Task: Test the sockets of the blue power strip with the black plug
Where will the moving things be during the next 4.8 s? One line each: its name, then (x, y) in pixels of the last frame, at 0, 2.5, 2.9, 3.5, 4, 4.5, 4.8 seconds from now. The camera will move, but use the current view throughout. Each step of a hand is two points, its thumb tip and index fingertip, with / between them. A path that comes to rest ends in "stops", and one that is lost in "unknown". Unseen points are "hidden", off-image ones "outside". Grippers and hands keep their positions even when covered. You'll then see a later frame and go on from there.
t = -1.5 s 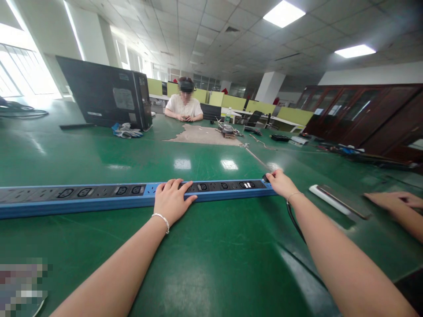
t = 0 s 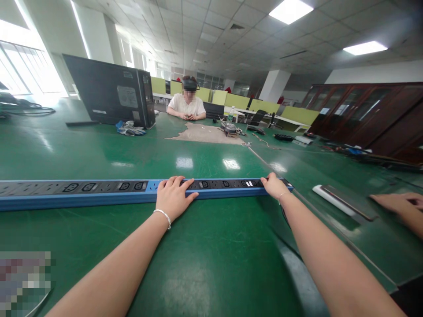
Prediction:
black plug with cable: (266, 180) hidden (239, 182) stops

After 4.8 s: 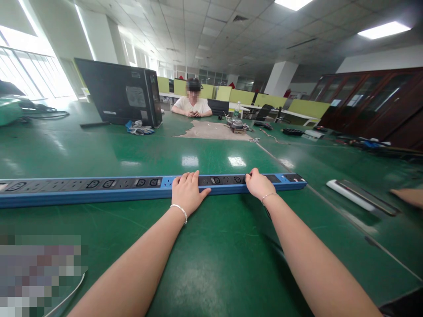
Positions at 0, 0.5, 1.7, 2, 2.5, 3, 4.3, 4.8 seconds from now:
black plug with cable: (249, 177) (249, 177) (221, 177) (210, 177) (205, 180) (203, 181) (208, 180) (209, 178)
left hand: (209, 187)/(200, 172) (209, 187)/(201, 175) (209, 188)/(200, 177) (208, 188)/(200, 177) (208, 187)/(200, 177) (206, 187)/(199, 171) (201, 185)/(206, 174) (210, 176)/(207, 178)
right hand: (248, 175)/(251, 176) (248, 175)/(250, 178) (225, 171)/(221, 171) (212, 171)/(210, 173) (205, 171)/(206, 173) (206, 173)/(206, 173) (222, 175)/(219, 176) (223, 179)/(218, 175)

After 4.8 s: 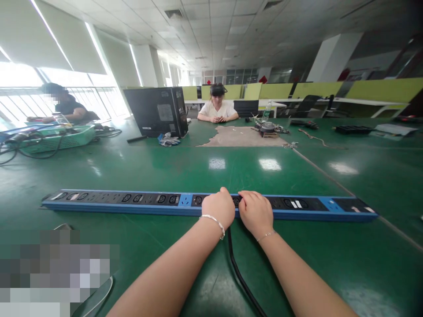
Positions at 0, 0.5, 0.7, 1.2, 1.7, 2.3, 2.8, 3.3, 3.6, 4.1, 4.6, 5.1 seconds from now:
black plug with cable: (226, 199) (228, 197) (227, 199) (193, 162) (181, 197) (184, 194) (184, 196) (186, 197) (186, 197) (178, 182) (142, 194) (145, 193)
left hand: (227, 198)/(224, 198) (227, 197)/(224, 195) (226, 197)/(221, 195) (193, 158)/(186, 157) (184, 194)/(179, 200) (185, 192)/(178, 192) (187, 194)/(182, 194) (188, 198)/(182, 197) (188, 198)/(182, 197) (178, 181)/(170, 181) (144, 190)/(137, 191) (147, 191)/(140, 192)
right hand: (243, 200)/(238, 194) (239, 201)/(235, 194) (238, 200)/(234, 194) (238, 200)/(234, 195) (239, 200)/(234, 194) (239, 200)/(234, 194) (240, 200)/(235, 194) (234, 201)/(230, 193) (220, 211)/(218, 198) stops

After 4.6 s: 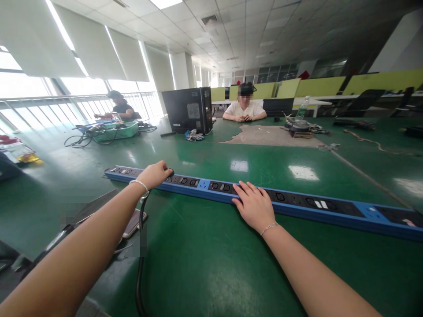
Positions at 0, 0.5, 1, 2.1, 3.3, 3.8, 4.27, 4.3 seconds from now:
black plug with cable: (169, 173) (172, 174) (172, 175) (173, 176) (202, 180) stops
left hand: (171, 170)/(166, 172) (173, 172)/(168, 173) (175, 174)/(171, 175) (176, 175)/(171, 175) (203, 176)/(198, 178) (204, 177)/(199, 178) (207, 180)/(201, 179) (207, 181)/(201, 179)

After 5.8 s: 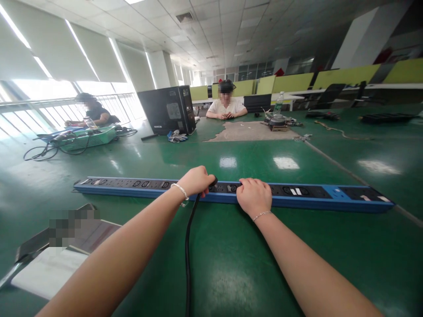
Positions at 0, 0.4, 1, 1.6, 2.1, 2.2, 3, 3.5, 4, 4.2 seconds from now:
black plug with cable: (212, 181) (219, 184) (219, 185) (220, 187) (220, 187) (220, 186) (224, 188) (223, 188) (278, 180) (288, 182)
left hand: (213, 179)/(210, 186) (220, 183)/(218, 192) unknown
right hand: (244, 186)/(240, 182) (244, 186)/(240, 183) (243, 186)/(240, 182) (223, 196)/(219, 179) (218, 190)/(219, 181) (219, 188)/(219, 181) (218, 188)/(224, 179) (219, 187)/(222, 181) (267, 177)/(269, 172) (281, 179)/(281, 178)

